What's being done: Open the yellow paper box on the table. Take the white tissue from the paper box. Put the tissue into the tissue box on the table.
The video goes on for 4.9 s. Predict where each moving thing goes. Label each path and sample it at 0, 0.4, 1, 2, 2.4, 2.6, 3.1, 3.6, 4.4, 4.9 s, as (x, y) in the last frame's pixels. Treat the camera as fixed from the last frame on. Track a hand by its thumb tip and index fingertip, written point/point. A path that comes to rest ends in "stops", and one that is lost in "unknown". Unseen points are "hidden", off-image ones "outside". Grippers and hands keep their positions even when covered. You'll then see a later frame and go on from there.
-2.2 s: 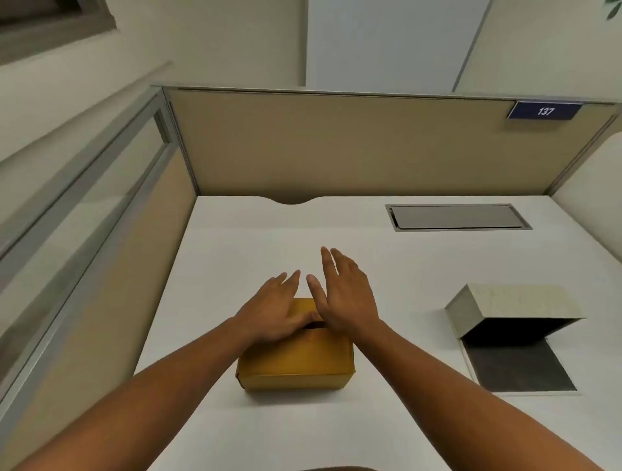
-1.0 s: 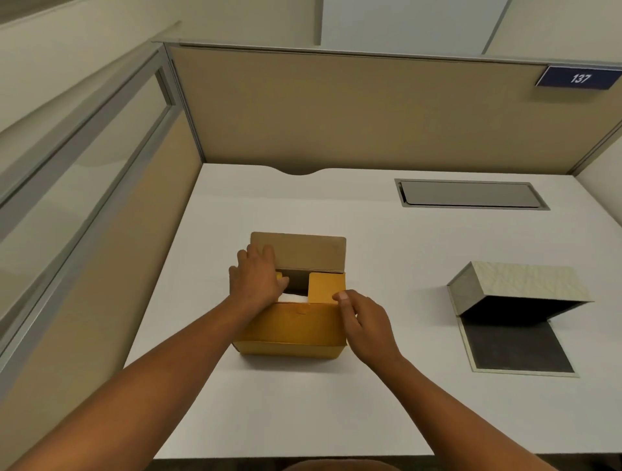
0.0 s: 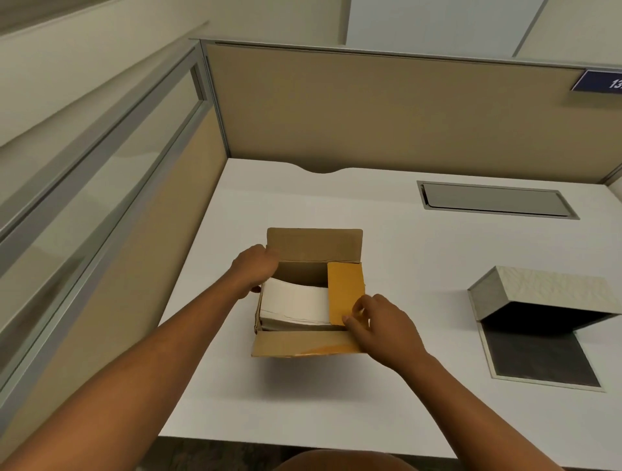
stack of white tissues: (295, 303) (295, 303) (316, 305) (321, 286) (321, 287) (320, 288) (322, 278) (342, 265) outside outside
left hand: (270, 249)/(268, 257) (240, 273)/(229, 250) (317, 301)/(311, 274) (320, 321)/(306, 300) (320, 320)/(308, 292) (319, 321)/(302, 300) (322, 312)/(321, 284) (332, 284)/(336, 255) (487, 351)/(467, 327) (572, 367)/(527, 358)
right hand: (342, 314)/(353, 310) (329, 305)/(354, 278) (391, 291)/(382, 292) (395, 292)/(387, 292) (395, 288)/(387, 288) (395, 288)/(387, 288) (394, 286)/(386, 285) (425, 256)/(422, 251) (568, 323)/(513, 329) outside/(618, 378)

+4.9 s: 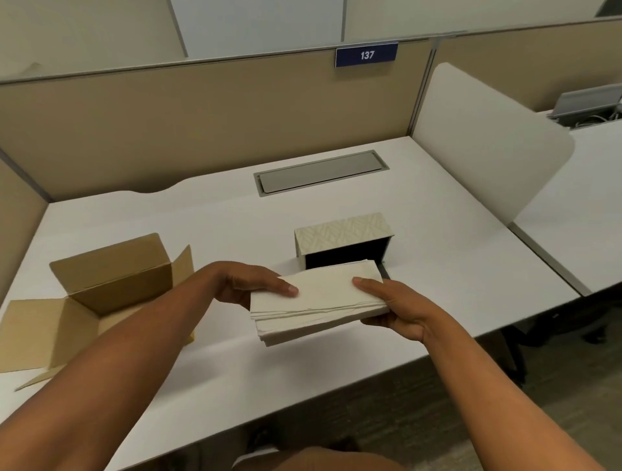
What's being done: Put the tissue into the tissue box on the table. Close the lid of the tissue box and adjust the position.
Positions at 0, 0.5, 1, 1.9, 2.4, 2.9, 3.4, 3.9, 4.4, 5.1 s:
stack of white tissues: (319, 300) (340, 273) (350, 265) (360, 248) (357, 251) (357, 251) (358, 251) (358, 248) (362, 255) (380, 243)
cream patterned tissue box: (343, 245) (343, 245) (343, 245) (343, 245) (343, 245) (343, 245) (343, 245) (342, 244) (346, 252) (352, 266)
left hand: (297, 294)/(295, 299) (313, 267)/(315, 281) (323, 272)/(310, 283) (323, 261)/(313, 273) (317, 266)/(308, 277) (314, 262)/(302, 276) (316, 268)/(300, 274) (347, 294)/(358, 271) (348, 290)/(357, 271) (336, 301)/(316, 252)
right hand: (353, 283)/(351, 288) (367, 271)/(364, 279) (377, 259)/(377, 269) (388, 248)/(379, 256) (385, 245)/(383, 258) (381, 256)/(381, 262) (394, 253)/(395, 254) (376, 225)/(378, 220) (382, 237)/(387, 228) (391, 260)/(400, 245)

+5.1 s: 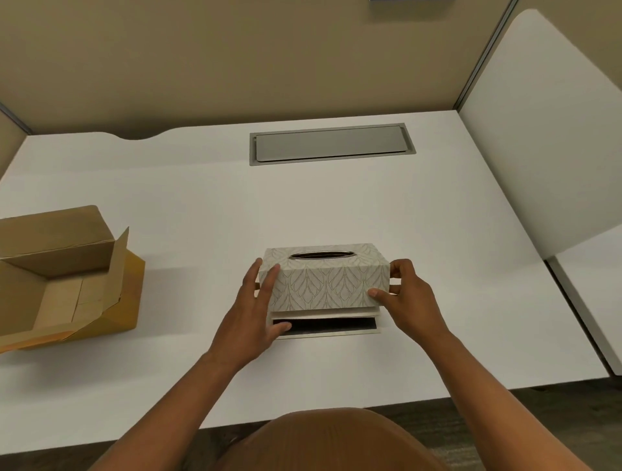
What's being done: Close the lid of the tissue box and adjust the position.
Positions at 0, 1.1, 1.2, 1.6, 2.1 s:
cream patterned tissue box: (325, 284) (325, 299) stops
left hand: (291, 326)/(276, 265) (282, 352)/(287, 320) (281, 351)/(287, 320) (281, 340)/(259, 300) (278, 340)/(270, 326)
right hand: (371, 290)/(386, 275) (378, 334)/(386, 325) (378, 334)/(386, 324) (372, 334)/(379, 312) (380, 329)/(377, 309)

